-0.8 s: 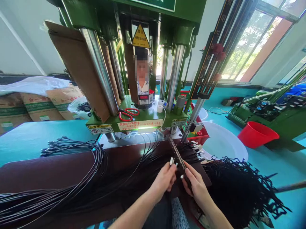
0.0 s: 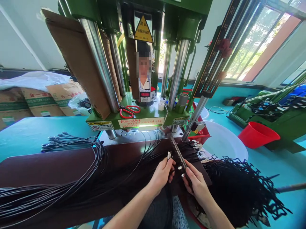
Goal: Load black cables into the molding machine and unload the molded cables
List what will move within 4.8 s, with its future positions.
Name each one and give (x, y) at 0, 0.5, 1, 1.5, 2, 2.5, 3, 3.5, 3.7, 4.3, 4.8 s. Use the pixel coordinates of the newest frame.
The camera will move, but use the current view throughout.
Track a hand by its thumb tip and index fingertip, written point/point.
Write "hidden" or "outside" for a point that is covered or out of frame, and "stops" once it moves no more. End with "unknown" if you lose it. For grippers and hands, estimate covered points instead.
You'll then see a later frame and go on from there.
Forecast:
metal fixture bar: (180, 156) (178, 159) (181, 156) (175, 157) (172, 159) (169, 158) (169, 159) (170, 158) (169, 159) (168, 161) (177, 161)
bunch of black cables with metal plugs: (171, 164) (171, 165) (165, 164) (170, 166) (168, 168) (164, 167) (165, 168) (164, 169) (165, 168) (164, 170) (172, 170)
left hand: (174, 159)/(175, 165) (179, 163)/(175, 170) (167, 154)/(168, 158) (172, 160)/(170, 167) (170, 159)/(167, 166) (164, 157)/(163, 162) (164, 158)/(163, 163) (157, 152)/(158, 159) (160, 155)/(159, 164) (161, 155)/(159, 164) (160, 163)/(161, 159)
right hand: (186, 167)/(182, 159) (184, 168)/(180, 161) (187, 166)/(183, 160) (185, 170)/(179, 162) (183, 172)/(178, 162) (183, 171)/(177, 163) (183, 172)/(178, 163) (185, 171)/(179, 163) (185, 173)/(178, 164) (183, 174)/(176, 166) (191, 172)/(187, 163)

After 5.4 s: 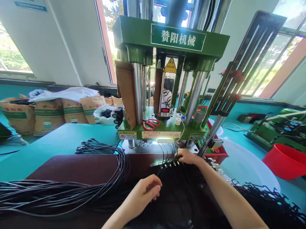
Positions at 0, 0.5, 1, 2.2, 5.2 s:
left hand: (160, 187)/(161, 189) (163, 144)/(165, 143) (169, 142)/(172, 140) (168, 145)/(169, 142) unknown
right hand: (181, 160)/(174, 159) (181, 154)/(179, 146) (176, 154)/(168, 151) (178, 153)/(172, 152) (179, 139)/(177, 139)

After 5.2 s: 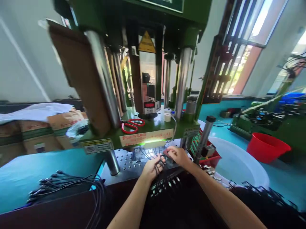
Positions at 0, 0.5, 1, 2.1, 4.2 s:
metal fixture bar: hidden hidden hidden (161, 169) (152, 170)
bunch of black cables with metal plugs: (167, 193) (167, 193) (167, 193) (167, 193) (163, 162)
bunch of black molded cables: hidden (158, 161) (157, 169) hidden hidden

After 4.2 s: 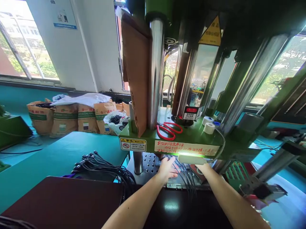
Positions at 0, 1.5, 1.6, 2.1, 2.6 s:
left hand: (176, 157)/(177, 161) (170, 159)/(171, 156) (170, 158)/(171, 156) (176, 157)/(176, 159) (175, 155)/(176, 155)

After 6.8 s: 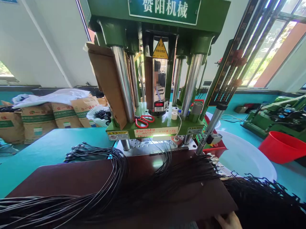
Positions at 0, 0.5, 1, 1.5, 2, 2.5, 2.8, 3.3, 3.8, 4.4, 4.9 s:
bunch of black cables with metal plugs: hidden hidden hidden (187, 171) (211, 174) (203, 201) (204, 200) (181, 196) (203, 193) (193, 192) (172, 185)
right hand: (216, 210)/(217, 205) (215, 209)/(218, 206) (222, 216)/(216, 204) outside/(208, 223) (219, 172)/(211, 162) (199, 214)/(187, 212) (203, 176)/(193, 168) (200, 174)/(200, 180) (200, 184)/(197, 183) (186, 173)/(175, 170) (186, 159)/(182, 157)

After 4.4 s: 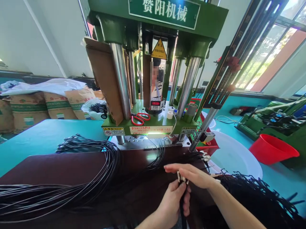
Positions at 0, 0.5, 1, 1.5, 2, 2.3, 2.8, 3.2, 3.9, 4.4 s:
metal fixture bar: (163, 148) (164, 151) (186, 165) (183, 165) (185, 166) (181, 164) (183, 164) (180, 166) (181, 167) (182, 167)
bunch of black cables with metal plugs: (182, 184) (163, 178) (181, 184) (182, 184) (179, 180) (178, 179) (176, 177) (176, 178) (175, 176) (174, 176)
left hand: (186, 178)/(188, 187) (168, 173)/(169, 181) (191, 184)/(185, 187) (189, 182)/(185, 188) (191, 181)/(184, 185) (190, 181)/(182, 185) (181, 171)/(177, 177) (183, 174)/(179, 181) (181, 170)/(175, 176) (180, 168)/(176, 176)
right hand: (178, 167)/(167, 164) (179, 155)/(175, 153) (194, 175)/(187, 170) (191, 179)/(185, 171) (193, 178)/(188, 171) (191, 181)/(186, 171) (194, 179)/(188, 171) (190, 183)/(185, 172) stops

